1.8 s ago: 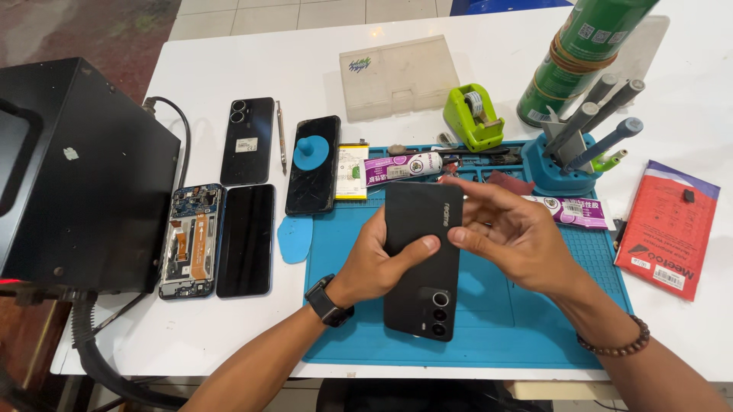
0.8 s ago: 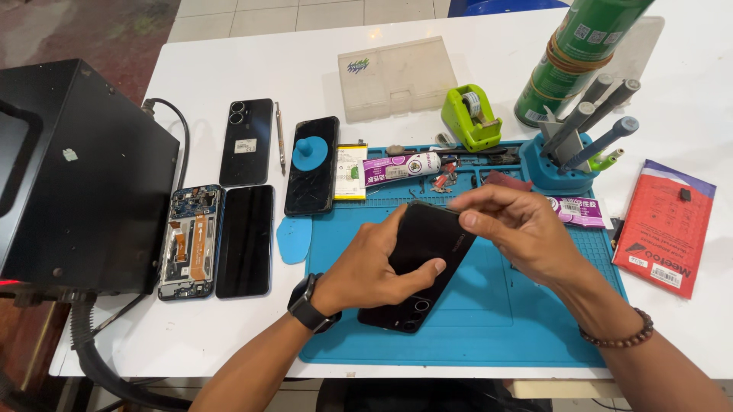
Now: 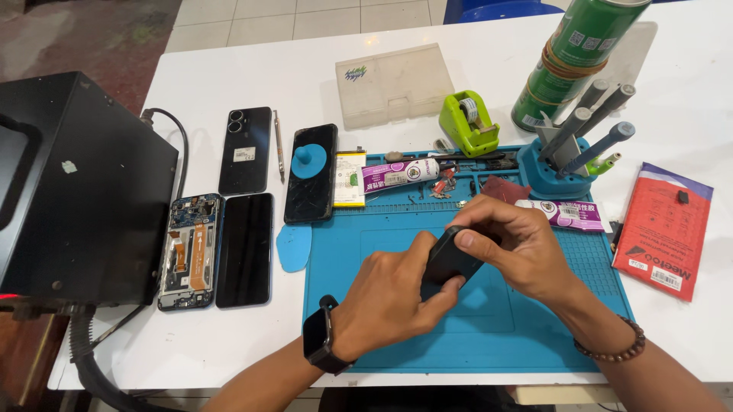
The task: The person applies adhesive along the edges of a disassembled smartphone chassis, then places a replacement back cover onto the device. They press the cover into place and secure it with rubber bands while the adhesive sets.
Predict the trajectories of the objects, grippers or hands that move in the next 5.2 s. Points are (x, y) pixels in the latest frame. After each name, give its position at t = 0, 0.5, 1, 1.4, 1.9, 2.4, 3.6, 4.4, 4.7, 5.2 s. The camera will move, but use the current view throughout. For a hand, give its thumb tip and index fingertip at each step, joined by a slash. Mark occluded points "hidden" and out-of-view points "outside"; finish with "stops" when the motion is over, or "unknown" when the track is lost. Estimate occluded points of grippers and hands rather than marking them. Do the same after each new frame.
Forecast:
black smartphone with printed screen film: (451, 263) (453, 263) (453, 270) (448, 261) (460, 238) (444, 238) (416, 197) (439, 205) (457, 235) (424, 203)
left hand: (458, 286)/(432, 260) (449, 264)/(437, 261) (441, 252)/(427, 272) (430, 250)/(441, 242) (428, 239)/(430, 242) (417, 223)/(413, 242) (402, 209)/(398, 188) (425, 235)/(431, 218) (436, 258)/(442, 243) (419, 238)/(415, 215)
right hand: (462, 239)/(454, 231) (464, 230)/(460, 223) (459, 228)/(458, 222) (460, 217)/(460, 211) (474, 191)/(486, 185) (478, 187)/(459, 188) (451, 227)/(445, 203) (458, 221)/(451, 187) (467, 208)/(472, 163) (434, 247)/(458, 162)

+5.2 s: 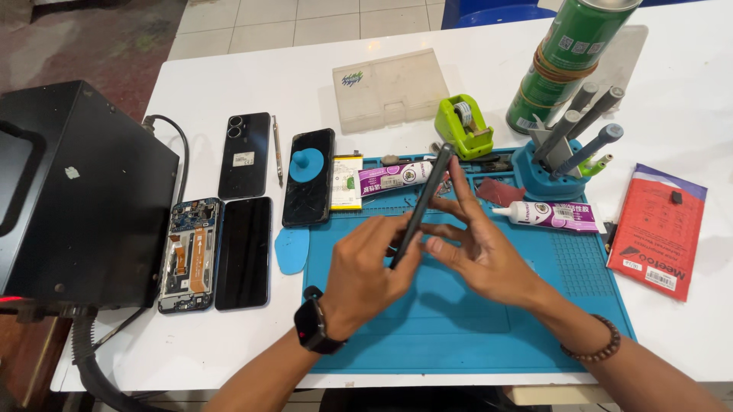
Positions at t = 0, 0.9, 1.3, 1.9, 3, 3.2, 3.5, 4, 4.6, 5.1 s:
black smartphone with printed screen film: (421, 206) (463, 194) (457, 205) (532, 148) (463, 231) (455, 268) (449, 284) stops
small SIM card tray: hidden hidden hidden (526, 274) (398, 176) (386, 162) (404, 184) (416, 209) (417, 214) (421, 222)
left hand: (417, 239)/(412, 217) (431, 242)/(406, 184) (447, 248)/(425, 186) (520, 280)/(523, 258) (396, 184)/(389, 154) (381, 176)/(371, 142) (398, 194)/(398, 166) (411, 211)/(416, 190) (409, 215)/(415, 198) (420, 226)/(419, 198)
right hand: (432, 249)/(455, 165) (507, 182)/(450, 183) (497, 182)/(448, 186) (596, 133)/(508, 124) (452, 232)/(448, 203) (439, 280)/(431, 244) (433, 299)/(425, 251) (431, 280)/(437, 238) (435, 243)/(434, 216) (440, 231)/(433, 217)

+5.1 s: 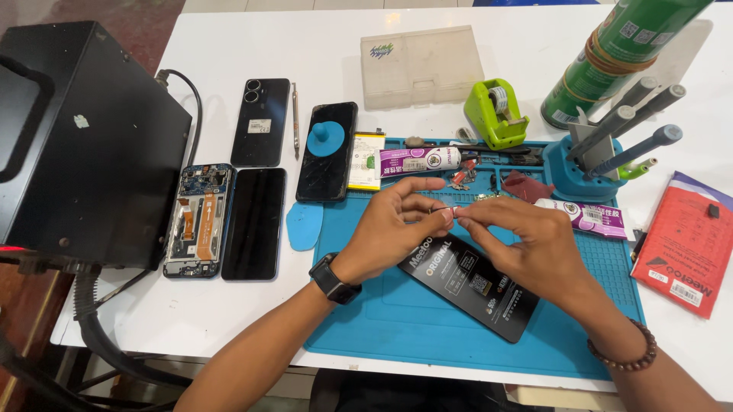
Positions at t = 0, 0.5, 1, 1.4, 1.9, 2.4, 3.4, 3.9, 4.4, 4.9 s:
small SIM card tray: (449, 213) (447, 212) (445, 216) (444, 217) (436, 212) (423, 200) stops
left hand: (446, 217)/(446, 187) (449, 218)/(452, 191) (450, 225)/(452, 197) (452, 226)/(450, 205) (445, 217)/(443, 206) (424, 197)/(432, 189) stops
right hand: (468, 224)/(463, 209) (465, 221)/(461, 205) (466, 221)/(465, 212) (464, 219)/(460, 208) (507, 188)/(509, 177) (562, 261)/(568, 245) (561, 254)/(560, 242) (565, 262)/(575, 251) (579, 252)/(607, 251) (588, 260)/(600, 250)

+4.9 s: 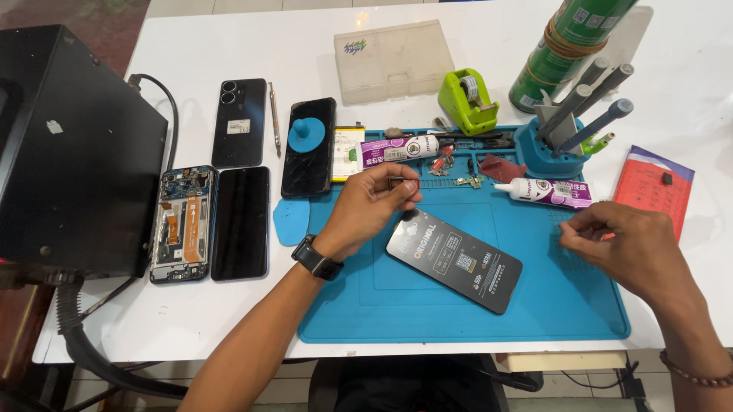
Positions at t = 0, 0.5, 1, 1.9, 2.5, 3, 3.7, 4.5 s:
black smartphone with printed screen film: (454, 261) (454, 261) (454, 261) (450, 264) (464, 215) (466, 203) (461, 205) (462, 207)
small SIM card tray: (404, 183) (403, 180) (398, 177) (396, 171) (377, 153) (400, 166) (410, 171) (412, 172)
small piece of clear tape: (558, 225) (565, 218) (567, 234) (578, 234) stops
left hand: (412, 186)/(419, 178) (409, 183)/(416, 174) (405, 179)/(411, 172) (400, 174)/(408, 169) (377, 155)/(384, 146) (402, 171)/(408, 163) (409, 174)/(416, 166) (411, 179)/(414, 165)
right hand: (563, 234)/(573, 224) (570, 229)/(599, 233) (577, 238)/(578, 228) (428, 269)/(453, 220) (449, 196)/(450, 178) (460, 173)/(455, 166) (458, 180)/(458, 166) (453, 192)/(460, 168)

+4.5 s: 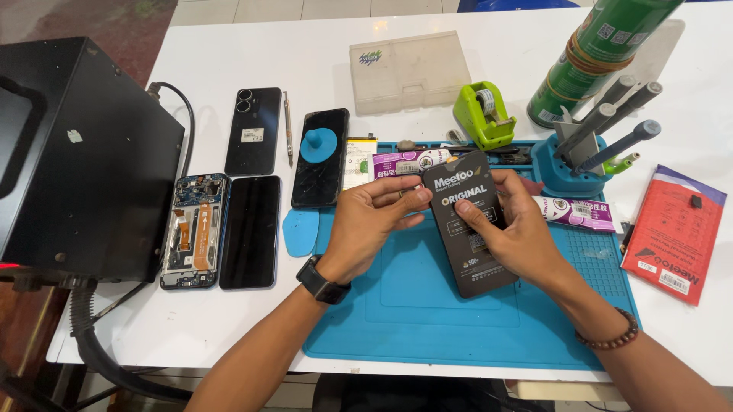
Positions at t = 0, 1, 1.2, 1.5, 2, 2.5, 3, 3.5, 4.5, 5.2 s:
black smartphone with printed screen film: (471, 223) (475, 239) (479, 236) (479, 217) (440, 259) (439, 272) stops
green spray can: (589, 59) (589, 59) (589, 59) (589, 59) (589, 59) (589, 59) (575, 52) (533, 54) (447, 186) (393, 142)
tan rubber band: hidden hidden hidden hidden hidden hidden hidden hidden (445, 229) (454, 328)
left hand: (420, 195)/(423, 180) (427, 201)/(437, 174) (429, 195)/(441, 164) (471, 254)/(462, 187) (428, 270)/(448, 232) (425, 283)/(446, 233) (539, 72)/(534, 20) (527, 123)/(508, 70) (427, 194)/(454, 176) (376, 165)/(414, 161)
right hand: (462, 207)/(470, 183) (470, 214)/(457, 191) (480, 208)/(471, 191) (485, 196)/(493, 170) (534, 154)/(525, 179) (541, 146)/(545, 157) (572, 36)/(618, 14) (574, 71)/(605, 26) (474, 251)/(478, 228) (460, 311)/(459, 302)

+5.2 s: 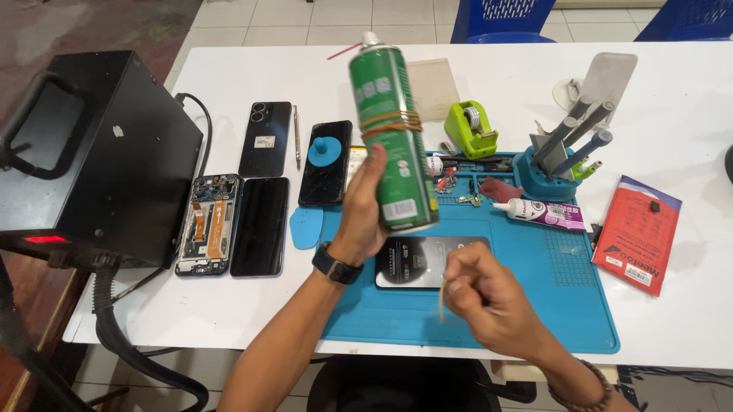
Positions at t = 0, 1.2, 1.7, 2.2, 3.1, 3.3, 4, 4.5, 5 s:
green spray can: (394, 135) (419, 160) (439, 135) (475, 99) (486, 32) (528, 48) (541, 89) stops
tan rubber band: (442, 300) (469, 234) (492, 244) (505, 255) (524, 271) (516, 254) (493, 198) (492, 209) (504, 212)
tan rubber band: hidden (421, 225) (442, 215) (475, 193) (523, 270) (515, 251) (491, 195) (491, 198) (535, 184)
left hand: (378, 153)/(411, 154) (399, 177)/(423, 177) (428, 146)/(446, 142) (479, 102)/(483, 91) (500, 51)/(461, 13) (548, 77)/(507, 18) (545, 118)/(506, 42) (446, 287)/(439, 237) (445, 290)/(438, 242)
right hand: (448, 285)/(447, 277) (443, 262)/(443, 254) (457, 271)/(468, 255) (494, 249)/(492, 245) (531, 269)/(523, 268) (529, 266)/(526, 263) (493, 192)/(492, 194) (494, 214)/(497, 208) (554, 166)/(520, 164)

